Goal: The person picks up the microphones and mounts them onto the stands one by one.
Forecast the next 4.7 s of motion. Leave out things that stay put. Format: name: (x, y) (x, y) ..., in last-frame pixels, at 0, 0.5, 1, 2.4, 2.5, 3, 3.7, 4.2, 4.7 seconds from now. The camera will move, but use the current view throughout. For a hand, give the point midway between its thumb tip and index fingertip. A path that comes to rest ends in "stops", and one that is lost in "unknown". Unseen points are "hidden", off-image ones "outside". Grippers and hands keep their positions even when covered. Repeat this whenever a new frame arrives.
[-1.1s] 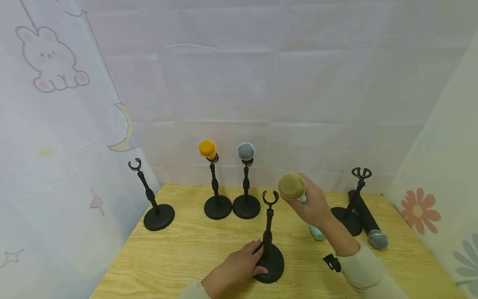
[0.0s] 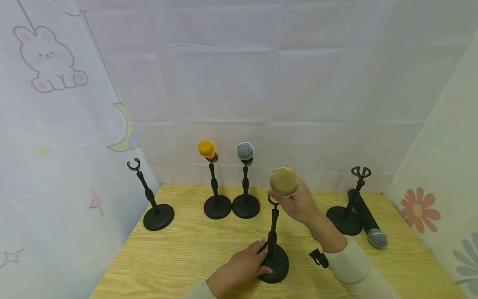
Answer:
gold microphone: (285, 184) (282, 186) (279, 185) (279, 194) (278, 194) (279, 196) (277, 199) stops
right hand: (275, 184) (270, 185) (267, 187) (268, 190) stops

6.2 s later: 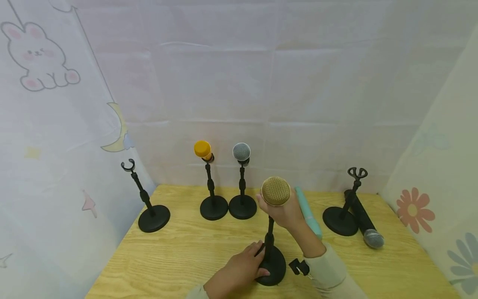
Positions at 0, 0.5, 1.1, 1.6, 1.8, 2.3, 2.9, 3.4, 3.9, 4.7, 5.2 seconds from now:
left hand: (274, 264) (274, 263) (280, 240) (281, 242) (280, 243) (279, 243) (280, 243) (280, 241) (280, 242) (270, 266) (271, 267)
right hand: (265, 196) (264, 197) (265, 198) (265, 198) (264, 198) (264, 198) (264, 198) (265, 199) (264, 198) (261, 198) (274, 198)

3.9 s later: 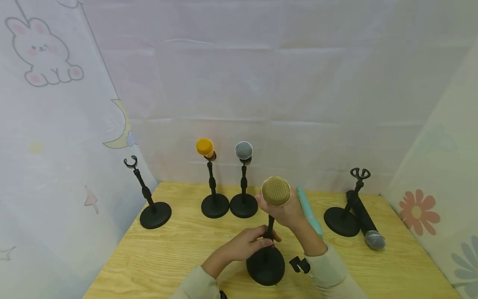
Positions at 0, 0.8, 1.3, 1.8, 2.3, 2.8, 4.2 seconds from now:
left hand: (281, 242) (270, 266) (271, 266) (272, 265) (267, 255) (274, 242) (278, 247)
right hand: (266, 198) (263, 197) (276, 198) (286, 220) (276, 241) (272, 266) (272, 271)

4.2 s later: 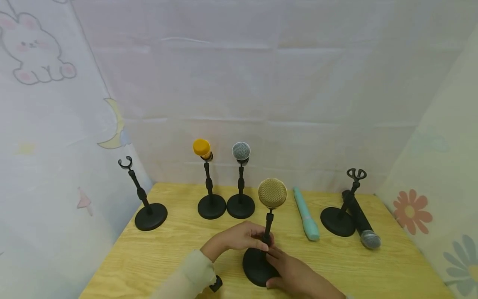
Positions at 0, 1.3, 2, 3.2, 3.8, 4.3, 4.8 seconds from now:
gold microphone: (273, 194) (273, 194) (273, 194) (274, 197) (272, 202) (271, 207) (271, 209)
right hand: (270, 272) (267, 271) (283, 238) (264, 206) (264, 208) (262, 215) (262, 216)

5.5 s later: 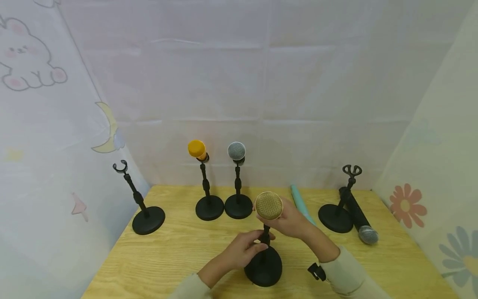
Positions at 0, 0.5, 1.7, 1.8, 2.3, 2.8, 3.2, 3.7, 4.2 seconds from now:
gold microphone: (269, 206) (269, 205) (270, 204) (270, 204) (270, 204) (270, 204) (270, 203) (272, 200) (273, 188)
black microphone stand: (265, 247) (265, 246) (265, 247) (265, 247) (265, 247) (264, 247) (265, 246) (265, 243) (267, 229)
left hand: (276, 242) (276, 243) (278, 242) (277, 242) (278, 243) (276, 244) (264, 257) (265, 259) (266, 247)
right hand: (261, 214) (261, 208) (266, 259) (267, 261) (268, 267) (268, 266) (269, 265) (270, 260) (273, 249)

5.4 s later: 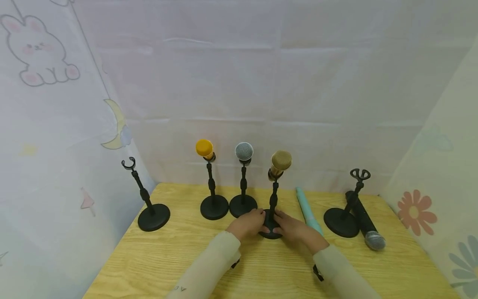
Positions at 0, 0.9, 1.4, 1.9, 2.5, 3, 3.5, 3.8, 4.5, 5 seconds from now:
gold microphone: (279, 164) (282, 154) (281, 151) stops
black microphone stand: (273, 205) (276, 195) (275, 191) stops
teal microphone: (308, 213) (308, 213) (308, 213) (308, 213) (308, 213) (308, 213) (316, 225) stops
left hand: (272, 223) (277, 217) (277, 210) (276, 210) (246, 218) (207, 219) (173, 220) (160, 222) (157, 214) (160, 217)
right hand: (278, 223) (280, 212) (280, 208) (281, 207) (301, 207) (312, 209) (312, 217) stops

